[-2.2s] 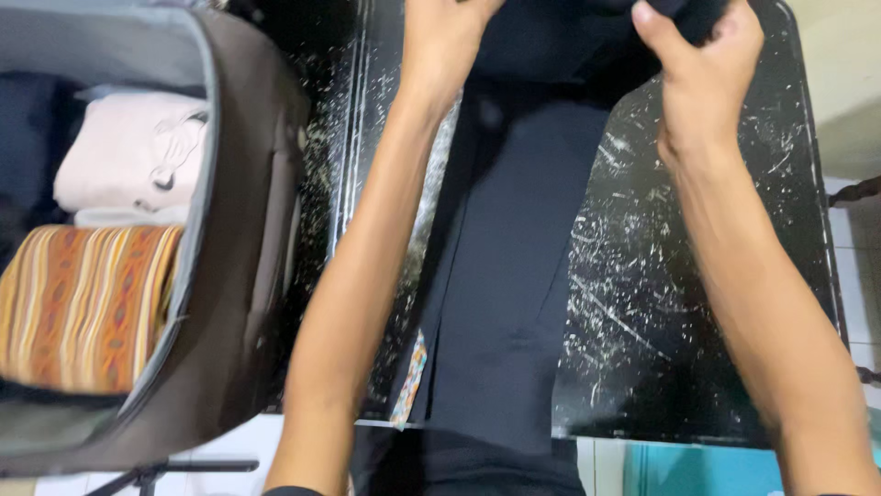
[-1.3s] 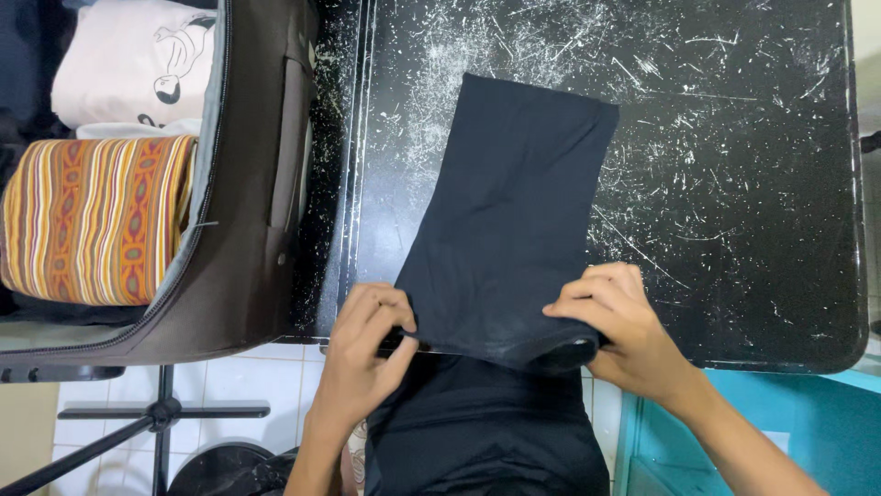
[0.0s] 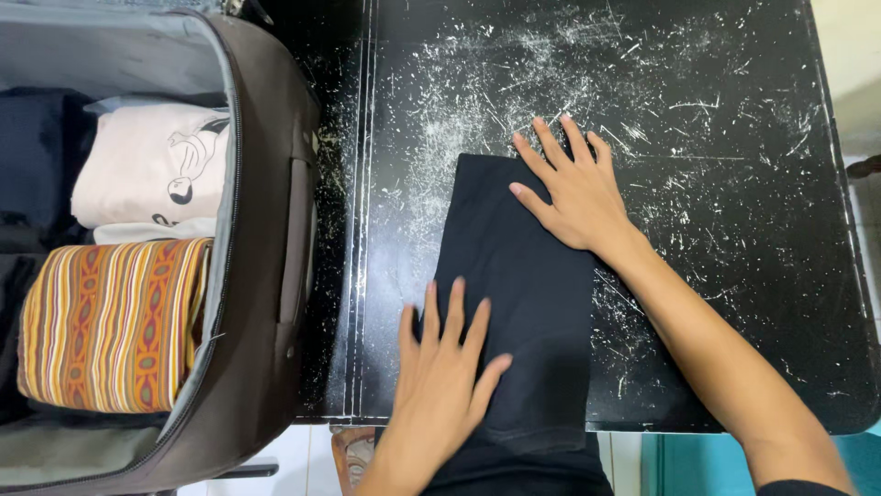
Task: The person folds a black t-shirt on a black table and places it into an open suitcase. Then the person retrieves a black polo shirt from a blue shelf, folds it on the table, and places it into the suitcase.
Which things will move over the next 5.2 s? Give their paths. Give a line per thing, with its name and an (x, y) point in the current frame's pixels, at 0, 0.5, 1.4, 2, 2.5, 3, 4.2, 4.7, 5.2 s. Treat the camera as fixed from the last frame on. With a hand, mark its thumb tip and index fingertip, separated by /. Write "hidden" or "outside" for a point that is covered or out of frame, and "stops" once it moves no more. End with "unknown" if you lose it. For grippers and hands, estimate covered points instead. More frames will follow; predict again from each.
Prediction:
left hand: (503, 356)/(487, 300) (495, 216)/(484, 163) (445, 389)/(408, 332) (469, 404)/(446, 348) (472, 406)/(445, 347) (438, 359)/(420, 325) (459, 153)/(446, 155) (468, 156)/(455, 148) (460, 152)/(451, 152)
right hand: (517, 189)/(520, 135) (538, 171)/(561, 121) (545, 166)/(553, 129) (467, 253)/(449, 201) (512, 162)/(510, 111) (582, 136)/(574, 119) (585, 173)/(593, 169) (579, 173)/(583, 154) (580, 160)/(597, 169)

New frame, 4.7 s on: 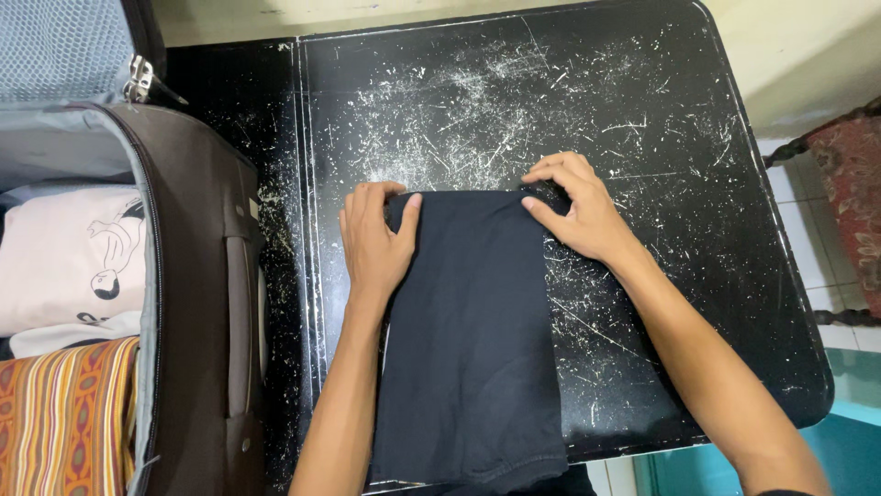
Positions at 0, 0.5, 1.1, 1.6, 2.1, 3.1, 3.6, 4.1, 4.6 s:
left hand: (416, 201)/(401, 194) (407, 197)/(399, 198) (409, 197)/(394, 189) (416, 203)/(405, 191) (406, 202)/(402, 193) (429, 377)/(394, 320) (419, 438)/(383, 380) (415, 438)/(380, 384) (429, 469)/(369, 435)
right hand: (528, 205)/(530, 187) (528, 192)/(546, 199) (525, 190)/(548, 196) (526, 192)/(545, 193) (488, 242)/(483, 183) (500, 230)/(504, 174) (438, 348)/(408, 296) (493, 241)/(489, 198) (501, 231)/(500, 196)

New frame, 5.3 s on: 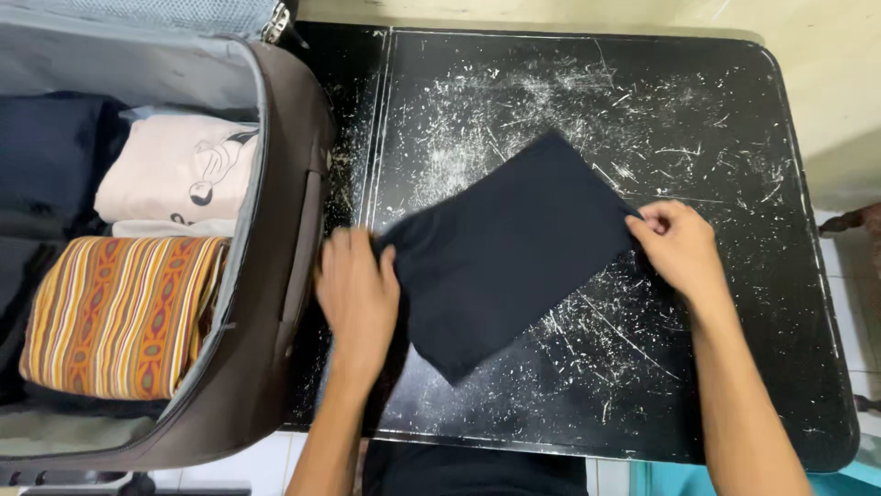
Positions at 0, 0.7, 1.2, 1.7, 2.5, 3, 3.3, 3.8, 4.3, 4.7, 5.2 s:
black t-shirt: (507, 252) (529, 249) stops
left hand: (396, 257)/(372, 243) (471, 318)/(436, 264) (450, 325)/(421, 277) (442, 282)/(427, 237) (439, 280)/(425, 236) (446, 278)/(441, 238) (524, 235)/(508, 185) (421, 246)/(392, 208) (417, 249)/(390, 209) (417, 249)/(388, 210) (430, 242)/(401, 202)
right hand: (631, 226)/(640, 225) (544, 309)/(537, 262) (429, 233)/(420, 183) (462, 193)/(470, 142) (538, 255)/(546, 200) (588, 241)/(599, 193) (590, 242)/(603, 192) (553, 249)/(560, 199) (452, 183)/(452, 133) (511, 292)/(508, 239) (669, 327)/(686, 283)

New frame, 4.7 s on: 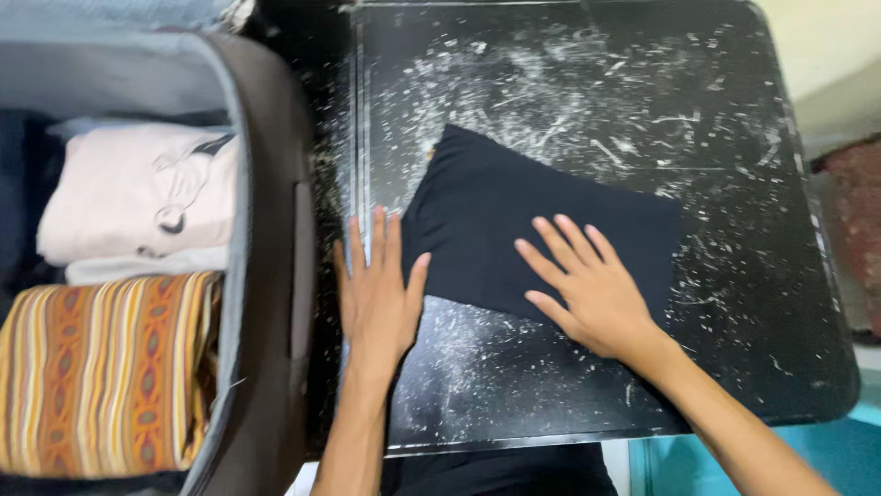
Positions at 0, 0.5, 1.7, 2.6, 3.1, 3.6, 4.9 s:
left hand: (424, 258)/(388, 216) (442, 252)/(404, 208) (463, 214)/(452, 170) (456, 260)/(445, 208) (455, 296)/(438, 245) (537, 217)/(528, 161) (462, 191)/(443, 146)
right hand: (531, 297)/(524, 239) (695, 319)/(710, 272) (585, 299)/(571, 252) (471, 195)/(472, 137) (572, 223)/(571, 168) (590, 222)/(599, 170) (553, 220)/(551, 168)

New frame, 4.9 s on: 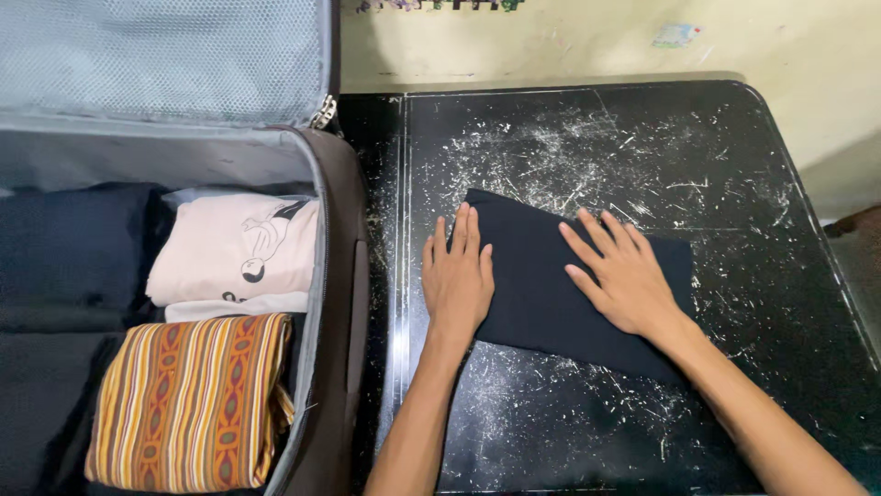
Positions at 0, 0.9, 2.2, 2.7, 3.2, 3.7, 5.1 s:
left hand: (487, 248)/(469, 210) (549, 288)/(535, 246) (490, 262)/(474, 223) (490, 237)/(478, 201) (464, 217)/(459, 197) (461, 214)/(459, 197) (542, 386)/(527, 367)
right hand: (570, 272)/(565, 226) (597, 296)/(600, 247) (605, 279)/(600, 242) (605, 282)/(599, 243) (605, 285)/(598, 245) (507, 291)/(512, 242) (576, 246)/(593, 208)

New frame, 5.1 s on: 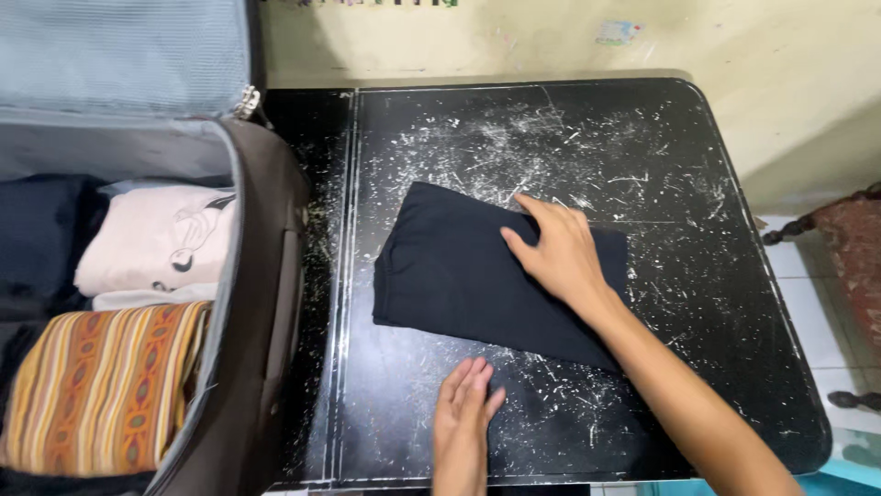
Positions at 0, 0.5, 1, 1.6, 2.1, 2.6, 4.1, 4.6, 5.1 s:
black t-shirt: (500, 276) (509, 283) (525, 320) (501, 227) (494, 365) (491, 143) (470, 299) stops
left hand: (473, 371)/(466, 354) (503, 325)/(502, 312) (479, 333)/(483, 312) (433, 297)/(427, 302) (431, 404)/(416, 372) (403, 124)/(372, 89) (410, 318)/(384, 309) (400, 313)/(388, 316) (451, 311)/(421, 270)
right hand: (509, 235)/(527, 198) (510, 242)/(519, 240) (574, 257)/(552, 249) (568, 283)/(556, 245) (560, 384)/(554, 340) (568, 125)/(596, 76) (526, 268)/(526, 259) (523, 258)/(525, 247) (476, 296)/(468, 250)

